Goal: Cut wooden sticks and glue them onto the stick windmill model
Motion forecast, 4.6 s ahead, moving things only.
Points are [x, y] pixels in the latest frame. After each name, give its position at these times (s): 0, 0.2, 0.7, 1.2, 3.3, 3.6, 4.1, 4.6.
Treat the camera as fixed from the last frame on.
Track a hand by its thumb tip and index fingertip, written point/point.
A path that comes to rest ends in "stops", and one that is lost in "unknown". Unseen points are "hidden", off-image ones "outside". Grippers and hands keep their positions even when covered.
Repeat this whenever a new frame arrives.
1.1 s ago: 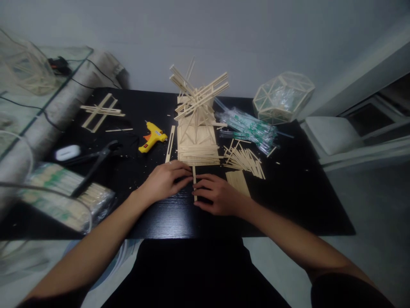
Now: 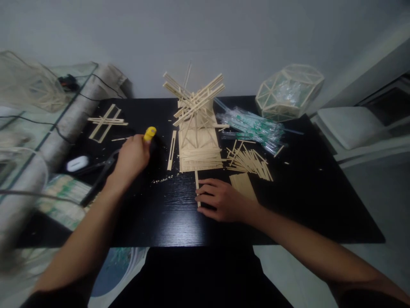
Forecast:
yellow hot glue gun: [148, 137] [145, 133] [159, 150] [172, 165] hidden [173, 166] stops

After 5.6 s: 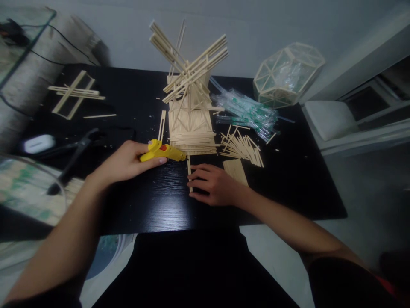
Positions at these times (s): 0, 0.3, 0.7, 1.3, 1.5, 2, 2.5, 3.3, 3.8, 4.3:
yellow hot glue gun: [161, 151] [162, 150] [163, 154] [163, 155] [162, 149] [161, 149] [134, 127] [138, 132] stops
left hand: [164, 161]/[152, 165] [166, 160]/[154, 165] [165, 163]/[151, 168] [166, 164]/[155, 169] [165, 161]/[153, 165] [164, 158]/[154, 161] [141, 134]/[132, 127] [185, 170]/[189, 166] stops

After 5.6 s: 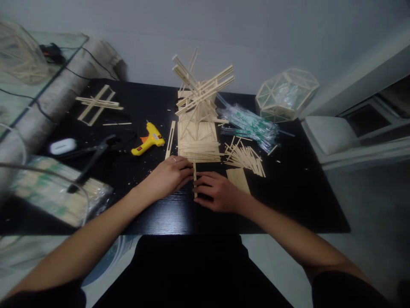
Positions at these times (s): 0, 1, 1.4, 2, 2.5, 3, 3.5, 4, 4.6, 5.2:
left hand: [193, 177]/[195, 175] [193, 178]/[195, 175] [193, 178]/[196, 174] [192, 177]/[198, 172] [190, 171]/[193, 165] [191, 170]/[193, 166] [190, 169]/[195, 165] [187, 169]/[189, 166] [186, 176]/[187, 175] [187, 175]/[187, 176]
right hand: [194, 200]/[193, 194] [193, 199]/[194, 195] [193, 199]/[194, 195] [193, 199]/[194, 195] [194, 202]/[193, 197] [194, 203]/[194, 197] [195, 202]/[194, 197] [202, 199]/[196, 199] [203, 176]/[201, 176] [198, 174]/[198, 177]

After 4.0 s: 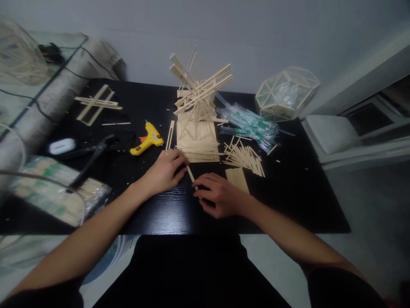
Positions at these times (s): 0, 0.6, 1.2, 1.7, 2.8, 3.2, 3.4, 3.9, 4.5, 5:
left hand: [186, 168]/[188, 166] [185, 176]/[186, 174] stops
right hand: [201, 199]/[196, 199] [203, 175]/[200, 176] [197, 174]/[197, 177] [193, 175]/[193, 178] [192, 174]/[192, 177] [192, 174]/[192, 177] [192, 174]/[192, 177] [192, 174]/[191, 178] [191, 174]/[191, 177] [193, 175]/[192, 173]

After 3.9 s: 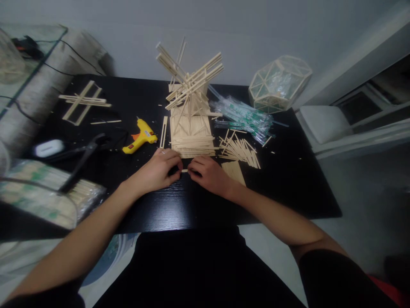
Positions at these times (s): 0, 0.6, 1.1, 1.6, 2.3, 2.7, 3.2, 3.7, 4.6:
narrow wooden stick strip: [186, 171] [186, 170] [187, 170] [193, 168] [192, 167] [191, 167] [190, 166] [191, 164] [192, 167]
left hand: [180, 170]/[181, 170] [183, 173]/[182, 170] [181, 171]/[182, 170] [176, 170]/[177, 170] [177, 169]/[179, 170] [176, 170]/[178, 168] [176, 169]/[177, 169] [179, 168]/[177, 168] [190, 170]/[188, 168]
right hand: [188, 170]/[187, 173] [187, 170]/[188, 173] [189, 171]/[189, 169] [212, 167]/[209, 167] [209, 165]/[207, 167] [207, 164]/[206, 165] [204, 165]/[204, 166] [205, 161]/[206, 164] [197, 167]/[195, 168]

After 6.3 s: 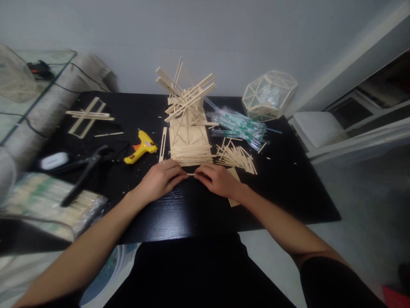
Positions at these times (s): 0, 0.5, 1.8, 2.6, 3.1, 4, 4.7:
narrow wooden stick strip: [192, 175] [190, 175] [190, 171] [189, 168] [190, 160] [191, 154] [191, 157]
left hand: [186, 176]/[186, 179] [184, 175]/[183, 178] [182, 172]/[180, 174] [181, 171]/[179, 172] [175, 165]/[173, 168] [171, 160]/[174, 155] [179, 166]/[179, 163]
right hand: [195, 176]/[193, 177] [195, 176]/[194, 177] [197, 173]/[196, 174] [199, 167]/[201, 169] [204, 160]/[206, 162] stops

